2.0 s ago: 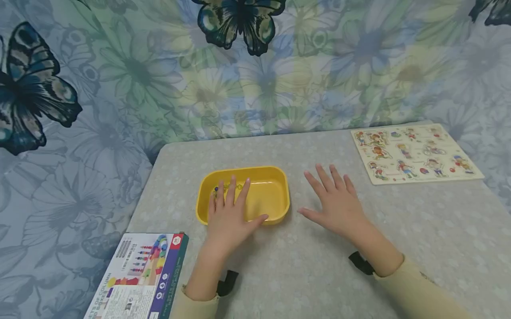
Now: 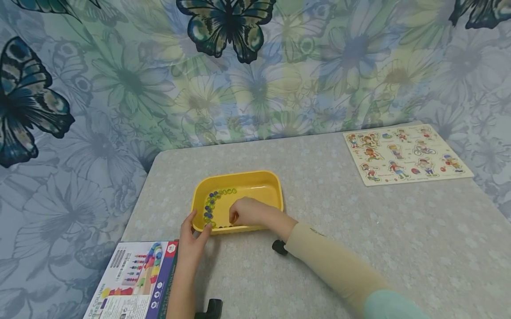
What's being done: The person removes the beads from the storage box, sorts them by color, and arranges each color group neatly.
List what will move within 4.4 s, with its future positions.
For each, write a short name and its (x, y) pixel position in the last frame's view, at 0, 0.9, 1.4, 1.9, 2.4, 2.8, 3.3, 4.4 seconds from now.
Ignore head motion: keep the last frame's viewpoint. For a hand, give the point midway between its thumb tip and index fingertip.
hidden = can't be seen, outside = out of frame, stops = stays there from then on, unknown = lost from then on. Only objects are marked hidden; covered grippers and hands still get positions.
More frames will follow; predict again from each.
blue glass bead: hidden (235, 222) (264, 182) (291, 179) (291, 180) stops
right hand: (226, 225) (229, 220) (257, 185) (285, 180) (282, 184) (282, 185) (283, 183) (223, 217)

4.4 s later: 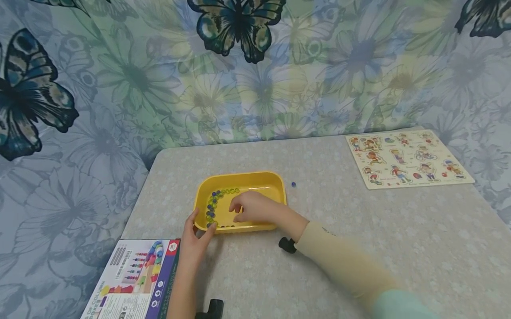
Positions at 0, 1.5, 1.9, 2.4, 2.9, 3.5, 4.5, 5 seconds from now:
green glass bead: hidden hidden (215, 216) (237, 198) (286, 182) (297, 197) stops
right hand: (226, 217) (207, 223) (211, 217) (231, 200) (278, 183) (292, 198) (287, 199) (285, 187)

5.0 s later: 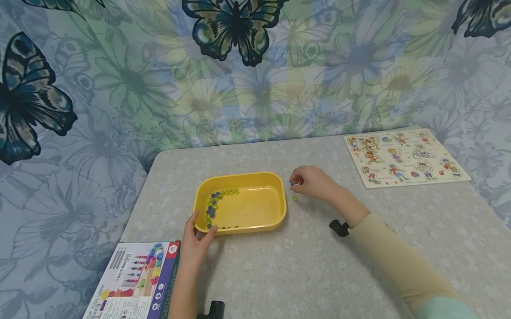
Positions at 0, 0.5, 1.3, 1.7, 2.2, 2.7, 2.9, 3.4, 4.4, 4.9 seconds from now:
green glass bead: hidden hidden hidden hidden hidden (214, 214) (226, 207) (279, 185) (303, 198) (302, 198)
right hand: (284, 187) (246, 193) (205, 222) (204, 225) (206, 223) (211, 216) (220, 209) (272, 187) (297, 200) (296, 200)

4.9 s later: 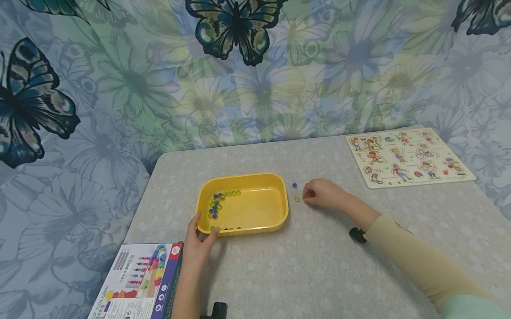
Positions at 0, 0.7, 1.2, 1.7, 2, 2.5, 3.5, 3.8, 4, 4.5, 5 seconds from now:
green glass bead: (238, 192) (238, 192) (238, 192) hidden hidden hidden (290, 176) (312, 191) (313, 197) stops
right hand: (298, 200) (280, 192) (245, 192) (234, 193) (234, 194) (234, 197) (283, 178) (306, 192) (308, 197) stops

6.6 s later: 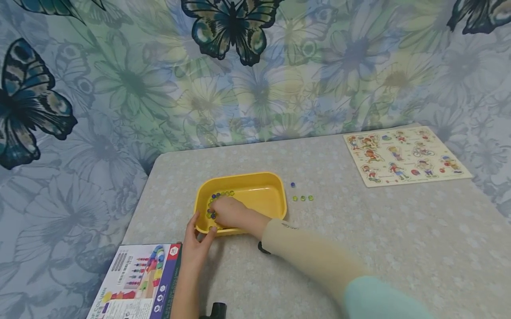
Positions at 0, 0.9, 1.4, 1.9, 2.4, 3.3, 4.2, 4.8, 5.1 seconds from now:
blue glass bead: (213, 215) (215, 216) (236, 212) (280, 191) (301, 182) stops
right hand: (208, 217) (212, 220) (230, 214) (272, 193) (295, 183) (293, 186) (276, 177) (224, 216) (211, 221)

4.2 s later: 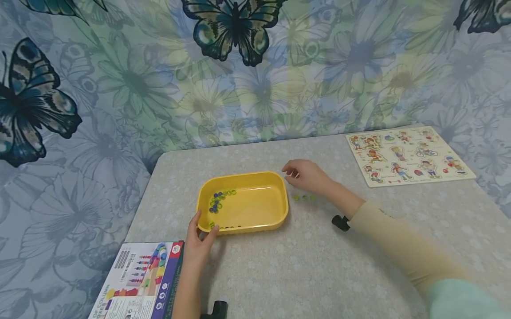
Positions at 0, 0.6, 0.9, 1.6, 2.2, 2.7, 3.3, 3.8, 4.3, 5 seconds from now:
green glass bead: hidden hidden hidden hidden hidden (225, 218) (289, 192) (325, 195) (318, 196) (319, 197)
right hand: (278, 176) (226, 215) (212, 220) (205, 223) (209, 224) (220, 218) (282, 195) (320, 197) (312, 198) (308, 187)

